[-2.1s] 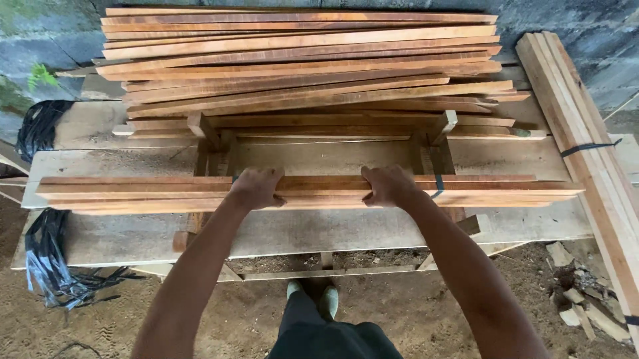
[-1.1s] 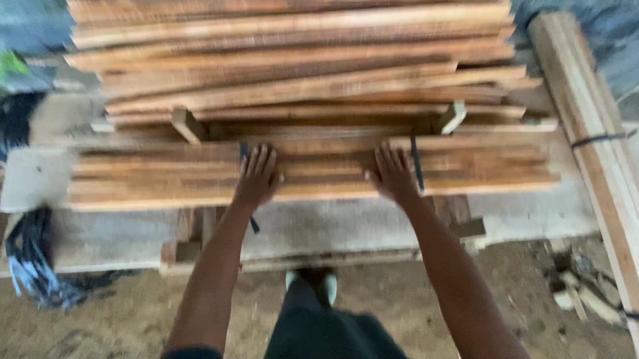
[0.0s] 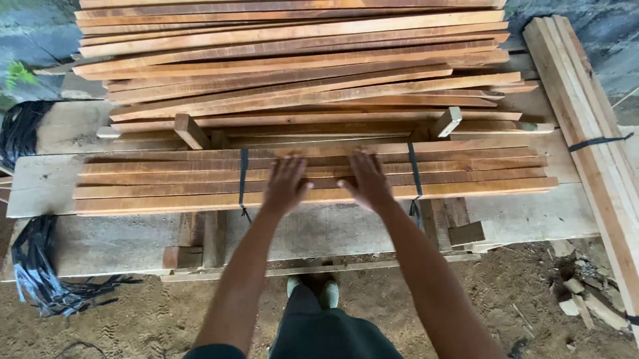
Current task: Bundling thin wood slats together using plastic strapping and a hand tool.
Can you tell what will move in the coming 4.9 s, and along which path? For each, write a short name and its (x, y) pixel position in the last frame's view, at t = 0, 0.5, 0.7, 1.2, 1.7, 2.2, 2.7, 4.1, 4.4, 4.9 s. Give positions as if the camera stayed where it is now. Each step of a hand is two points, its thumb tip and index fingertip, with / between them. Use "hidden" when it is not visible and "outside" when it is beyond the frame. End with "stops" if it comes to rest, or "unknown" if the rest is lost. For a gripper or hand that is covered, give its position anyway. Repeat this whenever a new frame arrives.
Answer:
bundle of reddish wood slats tied with two black straps: (319, 176) (320, 172) (320, 173) (315, 173) (319, 173) (317, 173) (322, 176) (324, 152) stops
left hand: (313, 182)/(306, 156) (278, 183)/(267, 159) (280, 183)/(265, 158) (279, 186)/(256, 161) (279, 183)/(273, 161) (271, 197)/(288, 170) (267, 201)/(288, 173) (308, 149)/(314, 129) (272, 166)/(285, 132) (274, 166)/(286, 133)
right hand: (336, 182)/(348, 150) (366, 178)/(386, 151) (366, 177)/(386, 150) (364, 178)/(401, 149) (369, 183)/(390, 155) (384, 195)/(379, 160) (389, 192)/(383, 162) (367, 156)/(358, 122) (389, 160)/(387, 125) (389, 165)/(389, 129)

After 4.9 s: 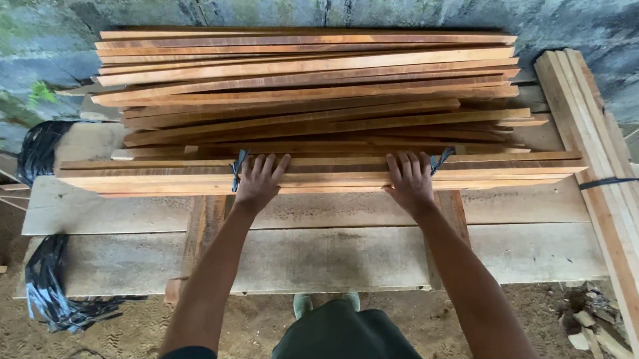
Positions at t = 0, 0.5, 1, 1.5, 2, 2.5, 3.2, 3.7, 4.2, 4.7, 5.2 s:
bundle of reddish wood slats tied with two black straps: (323, 175) (324, 172) (328, 170) (326, 170) (325, 171) (327, 171) (326, 199) (325, 193) (319, 192) stops
left hand: (274, 186)/(286, 155) (280, 180)/(286, 151) (306, 179)/(298, 157) (306, 178)/(303, 146) (305, 182)/(295, 163) (306, 181)/(296, 163) (306, 211)/(295, 188) (306, 200)/(299, 169) (295, 189)/(286, 168) (295, 189)/(289, 169) (301, 181)/(293, 168)
right hand: (389, 189)/(388, 154) (391, 183)/(389, 149) (366, 177)/(370, 155) (364, 180)/(375, 159) (365, 184)/(379, 168) (369, 183)/(380, 169) (372, 211)/(384, 197) (373, 198)/(379, 163) (372, 188)/(379, 164) (371, 191)/(380, 168) (356, 178)/(367, 162)

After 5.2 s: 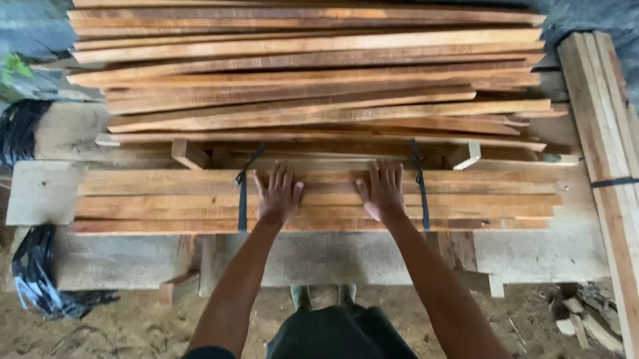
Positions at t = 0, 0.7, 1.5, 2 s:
left hand: (301, 184)/(292, 170) (302, 195)/(295, 171) (304, 206)/(295, 187) (305, 221)/(309, 234)
right hand: (358, 184)/(370, 167) (358, 190)/(370, 167) (357, 193)/(368, 167) (356, 166)/(371, 172)

